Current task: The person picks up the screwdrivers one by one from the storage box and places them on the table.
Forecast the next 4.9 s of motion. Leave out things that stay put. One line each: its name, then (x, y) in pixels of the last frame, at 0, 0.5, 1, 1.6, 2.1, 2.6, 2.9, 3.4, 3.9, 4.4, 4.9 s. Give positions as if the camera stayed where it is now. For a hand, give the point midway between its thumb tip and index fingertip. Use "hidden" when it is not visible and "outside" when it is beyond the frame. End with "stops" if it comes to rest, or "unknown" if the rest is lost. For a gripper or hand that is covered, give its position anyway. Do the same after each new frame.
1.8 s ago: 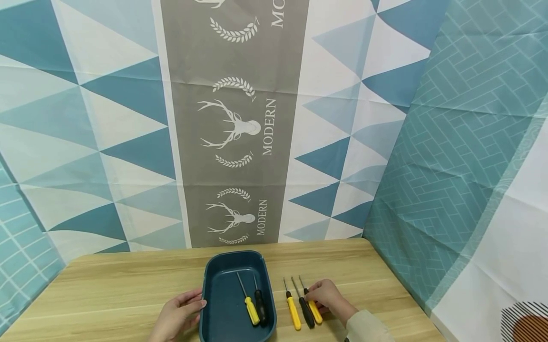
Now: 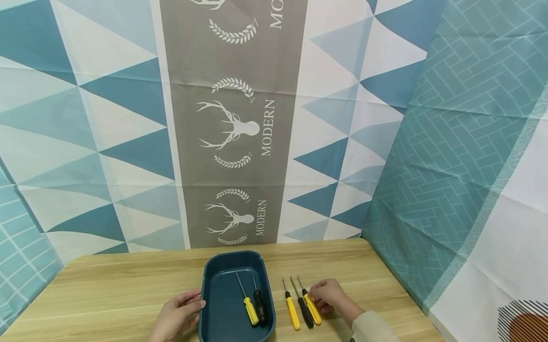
left hand: (196, 300) (196, 300) (196, 300) (196, 299) (196, 300) (193, 300) (190, 295) (195, 289) (188, 289) (193, 286) (203, 283)
right hand: (307, 296) (306, 290) (302, 283) (279, 287) (267, 290) (264, 289) stops

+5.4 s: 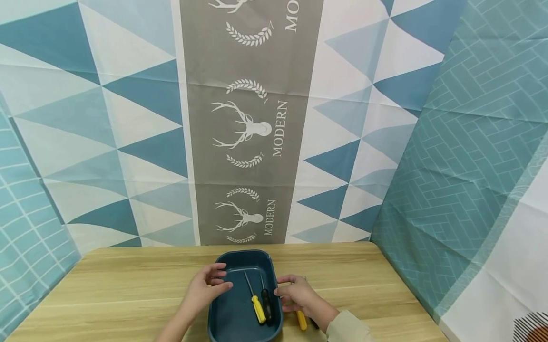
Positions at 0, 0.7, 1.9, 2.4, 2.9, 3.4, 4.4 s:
left hand: (222, 278) (232, 279) (245, 289) (247, 294) (247, 298) stops

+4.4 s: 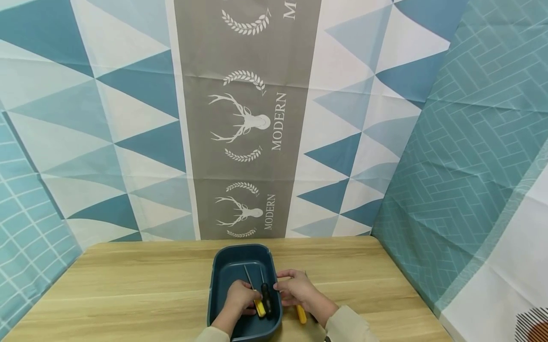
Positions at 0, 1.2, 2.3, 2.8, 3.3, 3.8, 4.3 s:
yellow-handled screwdriver: (256, 295) (252, 295) (250, 283) (247, 282) (244, 282) (236, 282) (218, 283)
left hand: (249, 297) (245, 298) (246, 286) (243, 286) (241, 286) (232, 285) (213, 285)

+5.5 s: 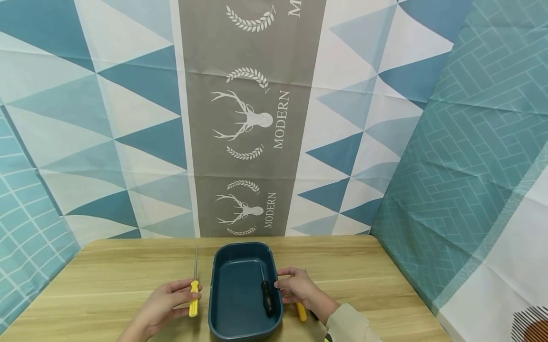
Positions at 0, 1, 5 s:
yellow-handled screwdriver: (194, 288) (176, 295) (133, 313)
left hand: (189, 291) (169, 298) (127, 320)

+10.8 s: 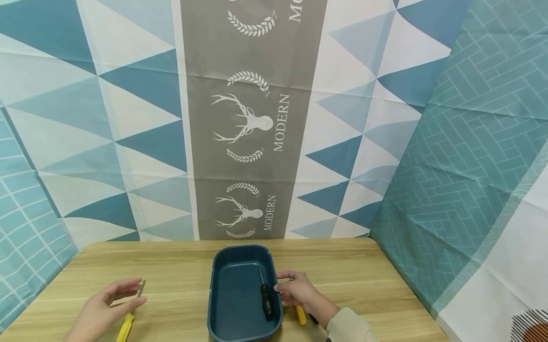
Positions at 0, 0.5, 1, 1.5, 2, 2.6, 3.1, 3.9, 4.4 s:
left hand: (134, 290) (146, 286) (160, 281) (173, 279) (185, 280) (194, 278) (200, 280) (211, 277) (213, 277)

